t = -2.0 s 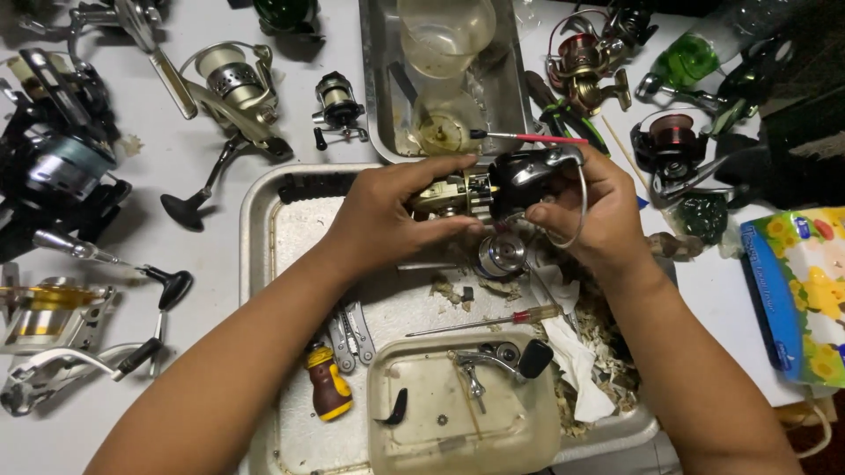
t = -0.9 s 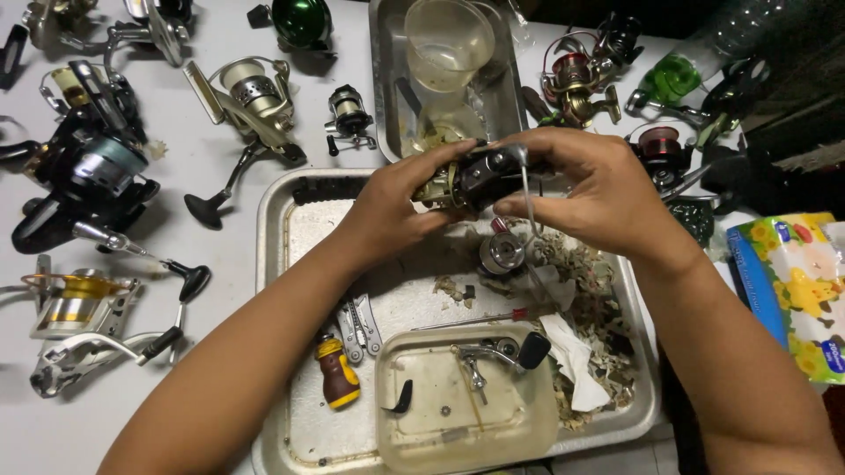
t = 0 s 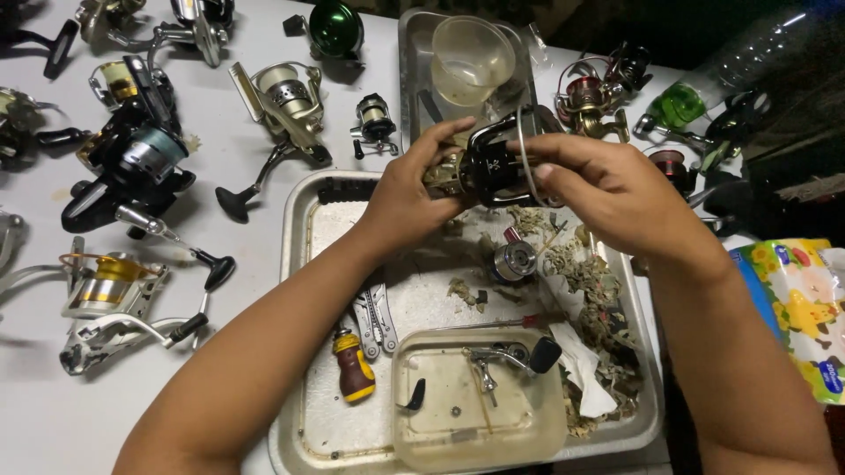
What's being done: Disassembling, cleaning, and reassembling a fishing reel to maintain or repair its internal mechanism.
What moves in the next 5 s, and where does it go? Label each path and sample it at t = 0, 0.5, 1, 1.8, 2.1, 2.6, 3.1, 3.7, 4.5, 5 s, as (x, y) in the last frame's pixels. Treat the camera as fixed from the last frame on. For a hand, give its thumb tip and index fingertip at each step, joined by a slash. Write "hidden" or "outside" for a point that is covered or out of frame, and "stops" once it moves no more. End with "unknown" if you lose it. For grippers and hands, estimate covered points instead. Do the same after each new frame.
black spinning reel with silver bail wire: (491, 164) (486, 169) (476, 169) (471, 161) (463, 154) (460, 166) (463, 174) (463, 177) (467, 155) (471, 171)
left hand: (478, 211)/(474, 128) (483, 206)/(483, 161) (485, 214)/(474, 169) (465, 185)/(468, 140) (467, 171)/(455, 132) (449, 164)/(437, 151) (453, 168)/(447, 163) (454, 170)/(443, 174) (464, 179)/(454, 145) (476, 192)/(466, 160)
right hand: (539, 175)/(516, 153) (539, 193)/(507, 158) (500, 199)/(564, 59) (463, 198)/(471, 133) (498, 203)/(518, 124) (475, 363)/(462, 353) (486, 357)/(483, 369) (467, 369)/(462, 374) (554, 171)/(555, 151) (523, 163)/(526, 135)

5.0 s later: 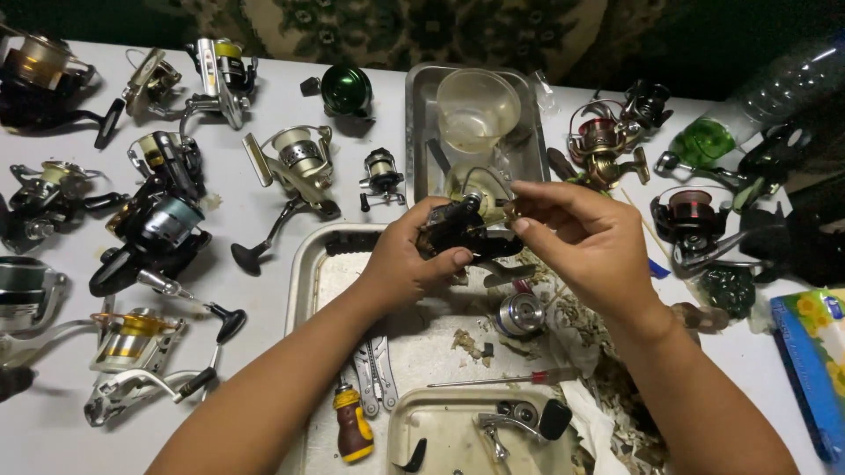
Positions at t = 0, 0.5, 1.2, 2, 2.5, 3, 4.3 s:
black spinning reel with silver bail wire: (465, 231) (465, 234) (467, 237) (467, 238) (467, 236) (469, 239) (445, 250)
left hand: (470, 253)/(464, 216) (476, 259)/(466, 217) (481, 265)/(470, 215) (480, 267)/(470, 215) (479, 267)/(471, 216) (480, 269)/(472, 217) (469, 284)/(468, 215)
right hand: (516, 225)/(518, 197) (496, 242)/(492, 223) (501, 240)/(495, 237) (501, 241)/(499, 238) (498, 241)/(501, 239) (499, 243)/(499, 239) (471, 250)/(467, 234)

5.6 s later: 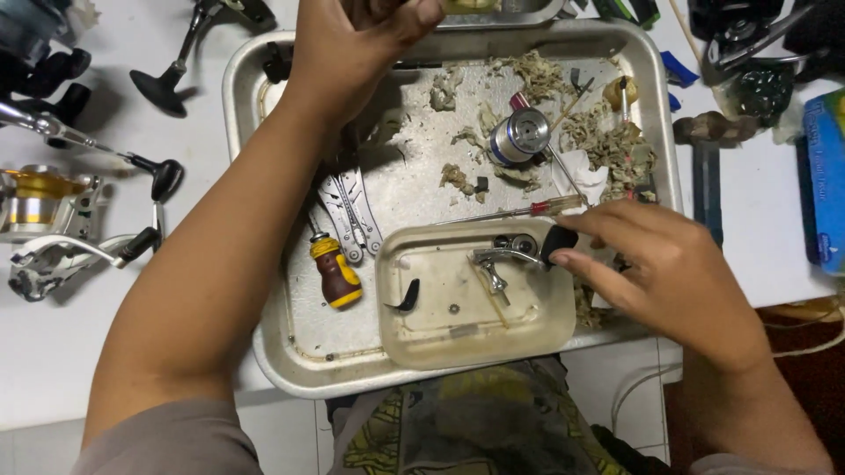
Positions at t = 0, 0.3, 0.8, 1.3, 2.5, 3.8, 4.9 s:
black spinning reel with silver bail wire: hidden outside outside outside (423, 3) (479, 95) (488, 111)
silver ring wrench: (565, 172) (565, 172) (565, 172) (565, 172) (622, 155) (521, 91) (526, 96)
right hand: (563, 264)/(570, 225) (616, 233)/(634, 248) (689, 184)/(690, 159) (604, 220)/(605, 173) (629, 183)/(623, 123) (567, 115)/(536, 76) (568, 107)/(536, 82)

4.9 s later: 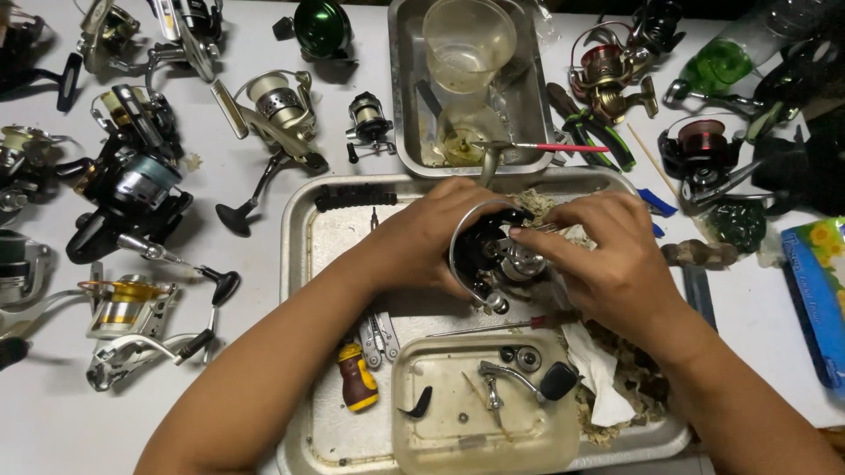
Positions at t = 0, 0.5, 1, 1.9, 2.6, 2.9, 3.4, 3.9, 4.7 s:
black spinning reel with silver bail wire: (486, 248) (475, 234) (481, 245) (475, 232) (481, 239) (478, 235) (484, 250) (478, 237) (480, 238)
left hand: (481, 301)/(510, 204) (489, 280)/(501, 184) (485, 292)/(510, 195) (484, 276)/(502, 185) (483, 287)/(509, 193) (487, 276)/(502, 182) (485, 289)/(509, 195) (489, 272)/(503, 186) (494, 262)/(499, 184)
right hand: (552, 248)/(522, 231) (557, 281)/(512, 246) (564, 266)/(521, 234) (562, 275)/(521, 240) (562, 270)/(527, 243) (540, 294)/(514, 256) (560, 275)/(523, 246) (527, 306)/(508, 264) (529, 305)/(510, 263)

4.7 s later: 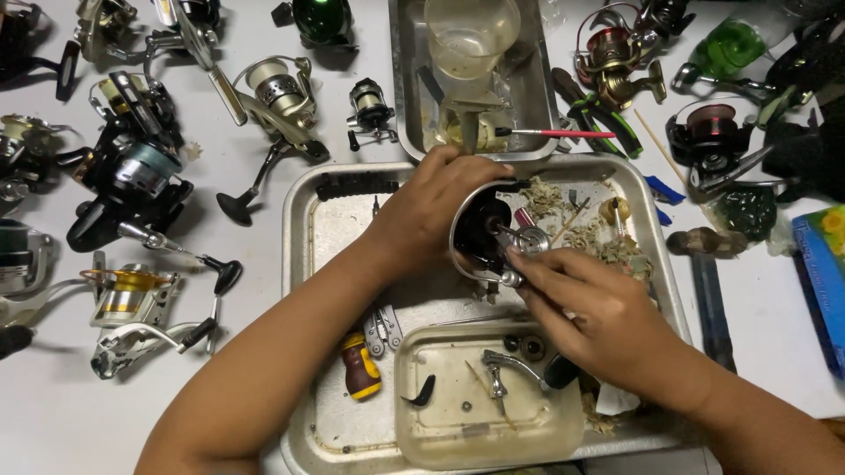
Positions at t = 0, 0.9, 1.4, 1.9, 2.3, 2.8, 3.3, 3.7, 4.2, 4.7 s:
black spinning reel with silver bail wire: (482, 226) (480, 227) (482, 228) (482, 232) (487, 240) (482, 229) (489, 237) (483, 227) (492, 247) (485, 227)
left hand: (497, 250)/(501, 169) (491, 263)/(504, 171) (495, 258)/(502, 169) (493, 263)/(504, 175) (494, 287)/(518, 190) (502, 262)/(504, 172) (497, 274)/(515, 182) (503, 259)/(504, 169) (497, 277)/(518, 192) (498, 249)/(505, 171)
right hand: (532, 293)/(512, 250) (557, 273)/(521, 240) (531, 290)/(512, 242) (536, 293)/(508, 252) (570, 258)/(531, 235) (524, 288)/(506, 248) (572, 265)/(528, 238) (531, 286)/(511, 240) (569, 262)/(528, 235) (536, 281)/(515, 241)

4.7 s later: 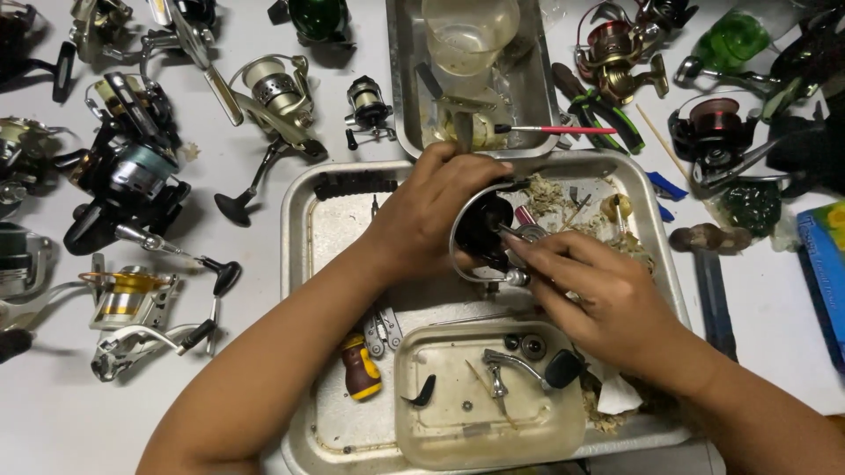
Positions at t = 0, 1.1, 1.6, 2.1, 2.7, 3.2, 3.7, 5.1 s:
black spinning reel with silver bail wire: (483, 226) (482, 223) (486, 228) (487, 240) (483, 225) (482, 227) (490, 244) (487, 243)
left hand: (497, 247)/(503, 169) (495, 247)/(496, 164) (490, 256)/(501, 170) (490, 277)/(510, 186) (495, 255)/(501, 168) (496, 249)/(499, 168) (515, 274)/(523, 194) (518, 263)/(515, 193)
right hand: (535, 279)/(513, 239) (528, 281)/(508, 235) (540, 270)/(518, 246) (563, 255)/(523, 229) (549, 270)/(518, 237) (531, 273)/(506, 238) (534, 261)/(522, 256) (525, 270)/(515, 266)

